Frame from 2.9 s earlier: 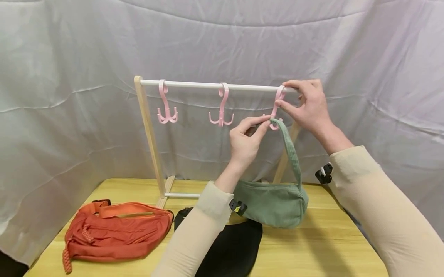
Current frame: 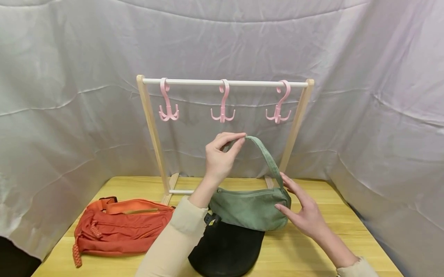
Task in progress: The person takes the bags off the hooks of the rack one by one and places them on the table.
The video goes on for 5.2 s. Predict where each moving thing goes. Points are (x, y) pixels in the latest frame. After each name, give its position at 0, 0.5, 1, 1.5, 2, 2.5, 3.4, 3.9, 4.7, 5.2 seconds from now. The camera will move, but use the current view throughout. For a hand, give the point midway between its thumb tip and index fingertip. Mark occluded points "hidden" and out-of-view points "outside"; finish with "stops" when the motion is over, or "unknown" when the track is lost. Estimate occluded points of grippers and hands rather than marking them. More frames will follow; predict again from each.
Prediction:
green shoulder bag: (251, 206) (250, 207) (249, 208) (249, 209) (249, 209) (248, 210) (254, 209) (256, 210) (261, 209) (263, 210)
left hand: (245, 137) (239, 139) (230, 142) (226, 146) (223, 150) (221, 156) (220, 163) (222, 166) (223, 178) (224, 184)
right hand: (280, 192) (281, 191) (279, 195) (277, 197) (277, 199) (277, 199) (282, 191) (288, 189) (296, 188) (299, 189)

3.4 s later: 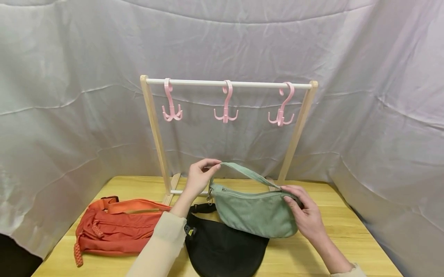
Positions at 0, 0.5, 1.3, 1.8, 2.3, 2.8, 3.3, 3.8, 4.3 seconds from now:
green shoulder bag: (255, 211) (258, 212) (263, 211) (265, 212) (266, 214) (271, 216) (282, 218) (291, 221) (302, 223)
left hand: (222, 164) (224, 167) (225, 180) (226, 186) (227, 187) (233, 188) (244, 189) (256, 192) (268, 195)
right hand: (285, 193) (291, 192) (299, 190) (301, 191) (301, 191) (308, 190) (318, 191) (326, 194) (334, 196)

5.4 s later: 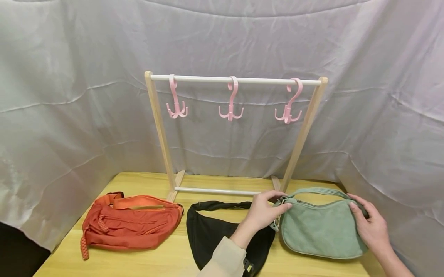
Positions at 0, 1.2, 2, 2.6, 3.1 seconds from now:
green shoulder bag: (323, 227) (334, 228) (332, 230) (333, 231) (333, 233)
right hand: (352, 198) (357, 199) (356, 204) (355, 205) (355, 208)

